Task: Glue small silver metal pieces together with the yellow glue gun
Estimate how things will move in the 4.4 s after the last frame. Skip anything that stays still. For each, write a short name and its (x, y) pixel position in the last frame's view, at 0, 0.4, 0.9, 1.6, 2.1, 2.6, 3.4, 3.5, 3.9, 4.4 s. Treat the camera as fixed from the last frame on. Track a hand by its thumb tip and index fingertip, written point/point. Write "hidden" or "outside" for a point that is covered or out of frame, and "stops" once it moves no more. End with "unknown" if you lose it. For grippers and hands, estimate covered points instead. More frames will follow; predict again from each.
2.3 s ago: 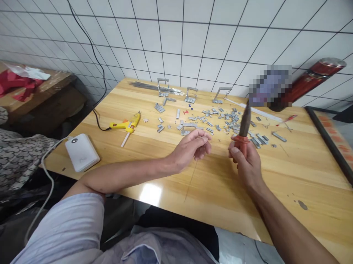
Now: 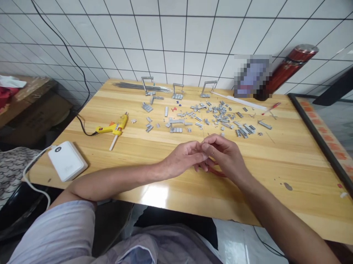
long thin metal wire: (203, 136) (200, 139) (195, 142) (207, 139) (207, 146) (212, 142) (222, 134) (223, 130) (220, 110) (212, 115)
left hand: (215, 154)/(208, 157) (205, 139)/(201, 143) (192, 121)/(185, 127) (208, 145)/(206, 144) (208, 149)/(206, 150) (207, 151)/(213, 152) (210, 155)/(205, 159) (209, 153)/(206, 156) (206, 143)/(202, 147) (204, 142)/(199, 145)
right hand: (202, 144)/(203, 148) (206, 155)/(209, 164) (207, 148)/(199, 146) (210, 133)/(210, 138) (210, 136)/(207, 140) (211, 136)/(211, 142) (215, 134)/(212, 139) (214, 134)/(212, 141) (203, 140)/(203, 134) (213, 171)/(211, 160)

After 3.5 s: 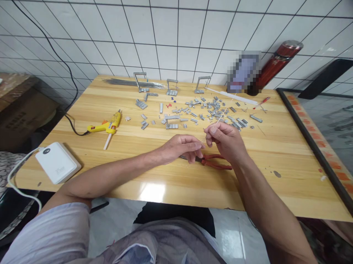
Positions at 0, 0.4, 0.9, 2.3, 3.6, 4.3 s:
red-handled pliers: (204, 160) (204, 160) (205, 160) (205, 140) stops
long thin metal wire: (217, 123) (214, 104) (207, 109) (191, 113) (199, 135) hidden
left hand: (205, 146)/(202, 149) (201, 137)/(198, 141) (199, 135)/(195, 139) (187, 122)/(189, 126) (196, 136)/(196, 140) (199, 133)/(200, 136)
right hand: (209, 128)/(207, 134) (199, 135)/(198, 129) (209, 164)/(206, 154) (203, 149)/(197, 145) (201, 150)/(202, 153) (202, 151)/(203, 152)

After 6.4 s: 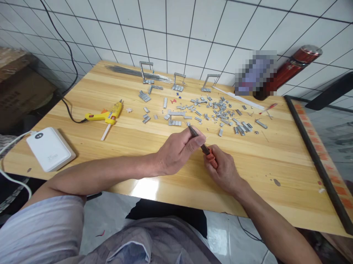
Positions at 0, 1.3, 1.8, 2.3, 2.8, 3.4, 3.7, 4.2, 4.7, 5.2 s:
red-handled pliers: (208, 154) (229, 153) (212, 169) stops
long thin metal wire: hidden hidden hidden (211, 137) (214, 136) (212, 137) (213, 138) (218, 132) (283, 151) (285, 146)
left hand: (206, 137)/(202, 142) (204, 119)/(192, 130) (206, 134)/(202, 138) (208, 144)/(202, 148) (204, 142)/(199, 147) (199, 137)/(194, 142) (201, 141)/(197, 145) (198, 136)/(195, 141) (210, 143)/(200, 142) (210, 138)/(199, 139)
right hand: (206, 157)/(207, 159) (225, 159)/(224, 144) (212, 171)/(213, 162) (219, 124)/(221, 130) (218, 127)/(222, 134) (214, 138)/(216, 141) (220, 129)/(219, 138) (230, 127)/(230, 134) (279, 141)/(285, 150) (203, 151)/(203, 157)

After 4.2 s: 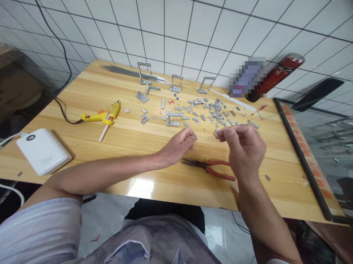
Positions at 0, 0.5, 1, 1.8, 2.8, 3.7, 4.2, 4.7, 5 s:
long thin metal wire: (216, 133) (272, 149) (274, 145) stops
left hand: (197, 136)/(193, 141) (208, 143)/(199, 142) (208, 138)/(197, 139) (210, 143)/(201, 145) (209, 141)/(201, 144) (210, 142)/(199, 145) (211, 147)/(201, 147) stops
right hand: (227, 128)/(226, 134) (270, 140)/(275, 148) (202, 150)/(201, 156) (202, 145)/(203, 154) (201, 148)/(202, 157) (202, 146)/(203, 156) stops

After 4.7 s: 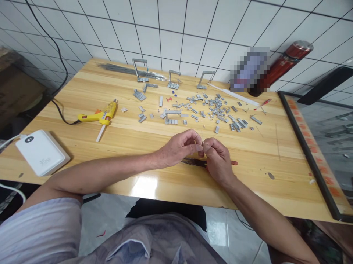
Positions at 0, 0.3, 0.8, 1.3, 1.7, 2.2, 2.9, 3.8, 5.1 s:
red-handled pliers: (207, 164) (207, 164) (207, 164) (207, 164) (207, 164) (207, 164) (211, 165) (222, 142) (219, 146)
short metal wire piece: (202, 142) (202, 144) (202, 139) (202, 138) (202, 142) (202, 144) hidden (200, 133) (206, 138)
left hand: (208, 147)/(199, 146) (209, 147)/(199, 147) (209, 146)/(201, 146) (210, 145)/(202, 143) (206, 137)/(198, 140) (207, 147)/(196, 147) (193, 133)/(195, 140) (201, 129)/(199, 137) (205, 138)/(200, 148)
right hand: (202, 147)/(205, 154) (202, 147)/(204, 154) (202, 146)/(203, 154) (202, 146)/(203, 155) (203, 144)/(204, 147) (205, 146)/(199, 145) (216, 170)/(213, 158) (215, 141)/(213, 135) (214, 144)/(211, 138)

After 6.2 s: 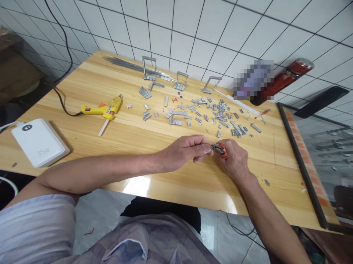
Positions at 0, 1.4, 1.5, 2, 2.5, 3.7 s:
red-handled pliers: (223, 153) (223, 153) (223, 154) (222, 154) (227, 149) (214, 167)
left hand: (218, 147)/(210, 156) (217, 147)/(210, 155) (216, 146)/(210, 154) (216, 145)/(209, 154) (205, 140)/(202, 145) (202, 149)/(206, 148)
right hand: (219, 148)/(216, 146) (218, 150)/(217, 151) (217, 150)/(217, 151) (218, 152)/(215, 151) (222, 149)/(219, 147) (209, 146)/(210, 151)

